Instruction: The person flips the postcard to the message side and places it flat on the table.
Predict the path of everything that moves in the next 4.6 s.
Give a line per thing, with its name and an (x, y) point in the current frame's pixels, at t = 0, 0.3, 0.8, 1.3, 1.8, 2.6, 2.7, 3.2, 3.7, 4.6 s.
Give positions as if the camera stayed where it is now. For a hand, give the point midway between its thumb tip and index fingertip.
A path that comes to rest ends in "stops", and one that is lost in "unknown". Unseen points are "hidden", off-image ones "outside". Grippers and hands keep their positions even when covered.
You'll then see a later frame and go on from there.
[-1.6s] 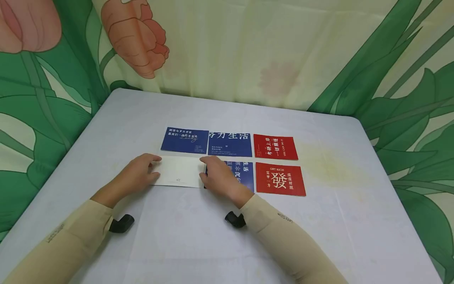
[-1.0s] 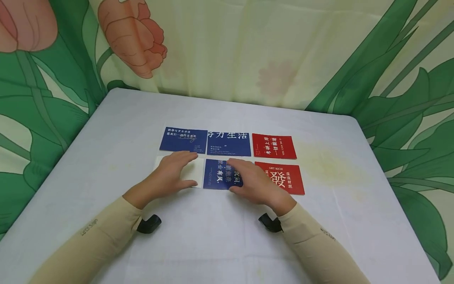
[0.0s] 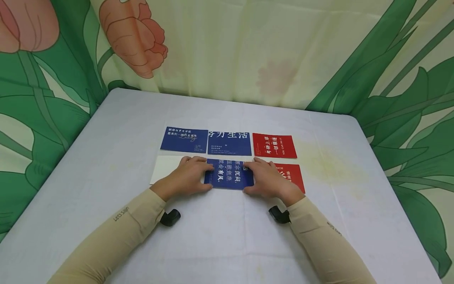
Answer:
left hand: (215, 178) (215, 177) (216, 171) (212, 169) (210, 166) (207, 156) (207, 157) (210, 164) (211, 170) (211, 168)
right hand: (245, 178) (246, 178) (247, 174) (249, 174) (249, 174) (256, 162) (256, 162) (256, 166) (252, 172) (251, 172)

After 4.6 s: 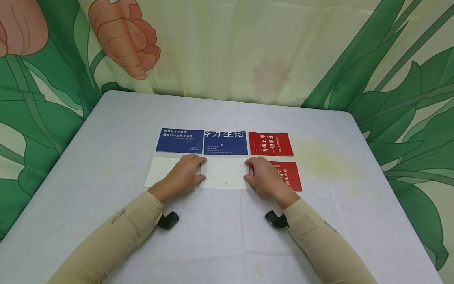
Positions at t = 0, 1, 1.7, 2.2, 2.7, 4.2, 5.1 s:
left hand: (207, 169) (207, 169) (207, 169) (220, 169) (248, 170) (266, 180) (266, 181)
right hand: (247, 171) (246, 172) (246, 172) (259, 168) (284, 171) (290, 181) (290, 181)

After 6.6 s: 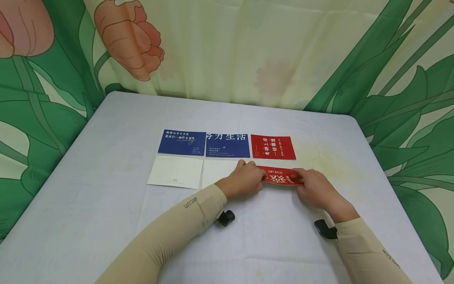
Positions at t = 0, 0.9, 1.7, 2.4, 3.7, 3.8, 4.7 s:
left hand: (266, 183) (264, 175) (266, 170) (264, 169) stops
right hand: (299, 179) (304, 174) (305, 171) (304, 171) (301, 172) stops

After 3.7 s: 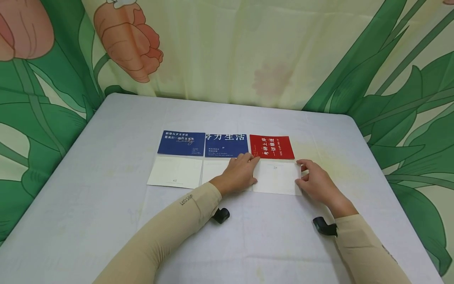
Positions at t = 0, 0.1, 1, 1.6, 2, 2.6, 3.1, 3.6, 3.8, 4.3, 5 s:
left hand: (261, 170) (261, 169) (260, 170) (261, 175) (260, 175) (260, 175) (260, 175) (260, 176) (260, 175) (265, 162) (261, 149)
right hand: (299, 172) (299, 171) (297, 173) (296, 174) (296, 175) (296, 175) (296, 175) (296, 176) (296, 176) (294, 161) (290, 151)

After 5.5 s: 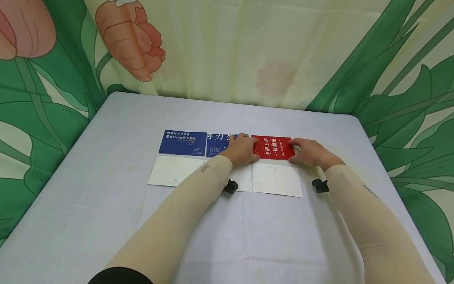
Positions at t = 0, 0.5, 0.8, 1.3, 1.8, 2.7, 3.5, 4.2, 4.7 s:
left hand: (261, 150) (262, 151) (260, 150) (258, 148) (260, 135) (261, 138) (259, 145) stops
right hand: (292, 151) (293, 151) (294, 146) (298, 149) (307, 137) (301, 141) (295, 148) stops

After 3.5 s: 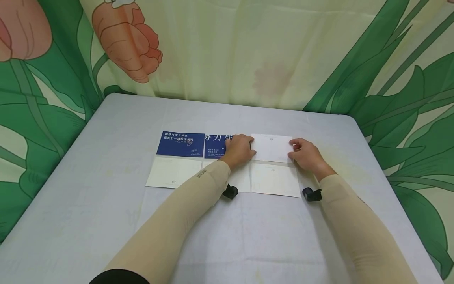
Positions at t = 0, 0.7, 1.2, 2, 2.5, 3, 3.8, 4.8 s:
left hand: (257, 145) (258, 147) (258, 147) (262, 144) (237, 141) (216, 147) (215, 148) (212, 136)
right hand: (292, 148) (292, 150) (291, 149) (289, 147) (264, 146) (245, 147) (243, 149) (250, 141)

